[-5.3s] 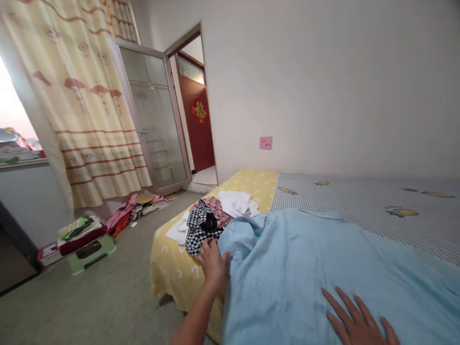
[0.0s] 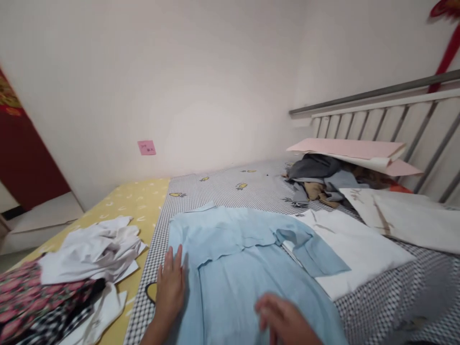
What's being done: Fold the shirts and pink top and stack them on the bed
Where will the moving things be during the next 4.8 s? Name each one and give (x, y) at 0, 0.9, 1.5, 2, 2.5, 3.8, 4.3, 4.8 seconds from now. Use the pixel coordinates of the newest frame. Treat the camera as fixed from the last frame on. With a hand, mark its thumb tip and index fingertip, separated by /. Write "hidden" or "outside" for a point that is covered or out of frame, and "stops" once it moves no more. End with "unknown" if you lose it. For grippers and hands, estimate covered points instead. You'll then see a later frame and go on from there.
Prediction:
light blue shirt: (244, 283) (240, 274) (232, 270) (228, 269) (225, 273) (241, 270) (228, 272) (212, 282)
left hand: (180, 269)/(180, 253) (189, 276)/(185, 261) (190, 275)/(186, 261) (191, 276)/(187, 261) (190, 276)/(187, 261) stops
right hand: (257, 301)/(253, 307) (268, 214)/(269, 214) (259, 226)/(258, 221) (234, 206)/(234, 206) (195, 232)/(193, 226) (325, 216)/(331, 217) (212, 157)/(218, 154) (155, 184)/(164, 183)

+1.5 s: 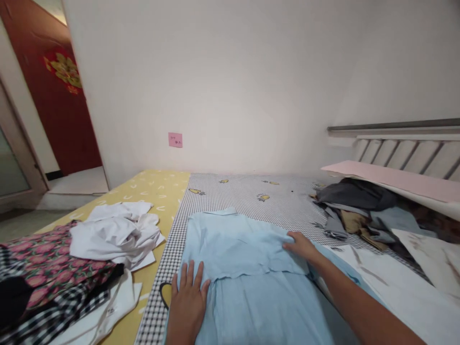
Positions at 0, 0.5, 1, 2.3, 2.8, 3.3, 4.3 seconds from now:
light blue shirt: (248, 287) (247, 287) (245, 291) (260, 293) (251, 293) (230, 297) outside
right hand: (288, 247)/(286, 241) (265, 218)/(264, 218) (219, 236)/(217, 228) (390, 261)/(400, 266) (255, 160)/(262, 158) (191, 177)/(197, 177) outside

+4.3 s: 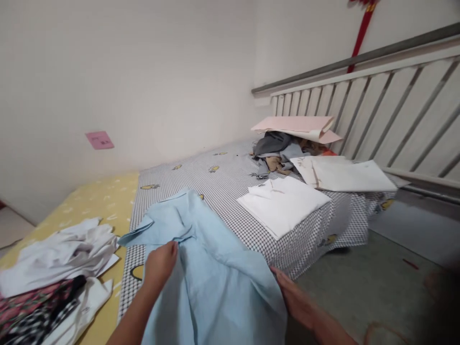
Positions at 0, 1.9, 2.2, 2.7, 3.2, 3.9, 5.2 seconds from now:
light blue shirt: (208, 278) (189, 260) (189, 260) (187, 245) (183, 251) (189, 253) (193, 250)
left hand: (175, 246)/(176, 251) (192, 285)/(197, 289) (124, 242)/(132, 224) (110, 190)/(109, 194) (109, 217)/(106, 223) (184, 197)/(179, 198) (167, 219)/(166, 226)
right hand: (278, 273)/(267, 269) (211, 245)/(204, 239) (212, 246)/(207, 237) (212, 242)/(207, 229) (210, 243)/(208, 232) stops

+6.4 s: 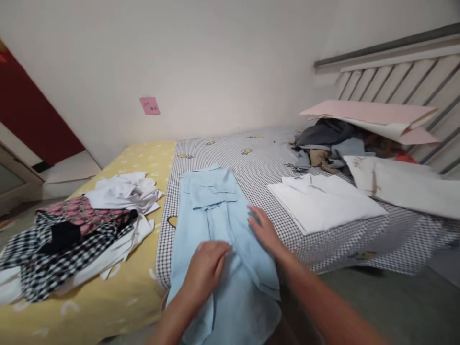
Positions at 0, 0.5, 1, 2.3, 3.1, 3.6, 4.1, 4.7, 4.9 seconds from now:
light blue shirt: (223, 230) (223, 230) (223, 230) (215, 225) (213, 219) (214, 220) (212, 218) stops
left hand: (223, 253)/(231, 248) (167, 324)/(174, 306) (162, 303)/(178, 281) (199, 227)/(190, 226) (186, 219)/(179, 218) (185, 220)/(173, 216) (185, 215)/(179, 216) (183, 219)/(188, 207) (205, 222)/(211, 210)
right hand: (249, 222)/(245, 212) (299, 294)/(289, 292) (280, 270)/(278, 261) (237, 227)/(237, 223) (247, 211)/(246, 205) (247, 212)/(247, 208) (247, 212)/(246, 208) (250, 206)/(252, 193) (241, 206)/(239, 194)

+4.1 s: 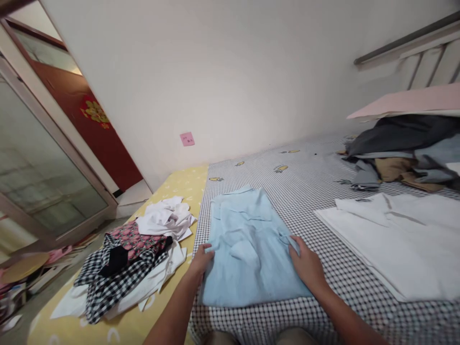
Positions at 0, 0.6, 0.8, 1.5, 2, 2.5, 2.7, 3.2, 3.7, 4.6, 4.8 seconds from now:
left hand: (216, 243)/(210, 242) (213, 249)/(218, 235) (237, 255)/(243, 239) (242, 255)/(242, 241) (232, 240)/(233, 228) (181, 318)/(195, 302) (202, 295)/(210, 284) (234, 255)/(231, 244) (228, 240)/(232, 237) (211, 255)/(206, 253) (209, 251)/(210, 251)
right hand: (290, 244)/(288, 238) (293, 238)/(294, 220) (281, 237)/(276, 221) (262, 246)/(256, 231) (265, 242)/(257, 233) (320, 302)/(303, 273) (300, 271)/(292, 246) (274, 246)/(273, 241) (266, 231)/(265, 224) unknown

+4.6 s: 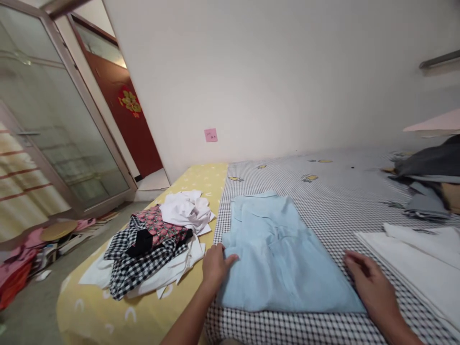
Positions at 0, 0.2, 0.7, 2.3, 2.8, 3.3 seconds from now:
light blue shirt: (275, 254) (274, 256) (278, 254) (276, 288) (270, 264) (270, 258)
left hand: (231, 256)/(225, 253) (230, 252)/(231, 252) (237, 250)/(236, 247) (216, 329)/(227, 314) (227, 222)/(232, 232) (223, 217)/(218, 213)

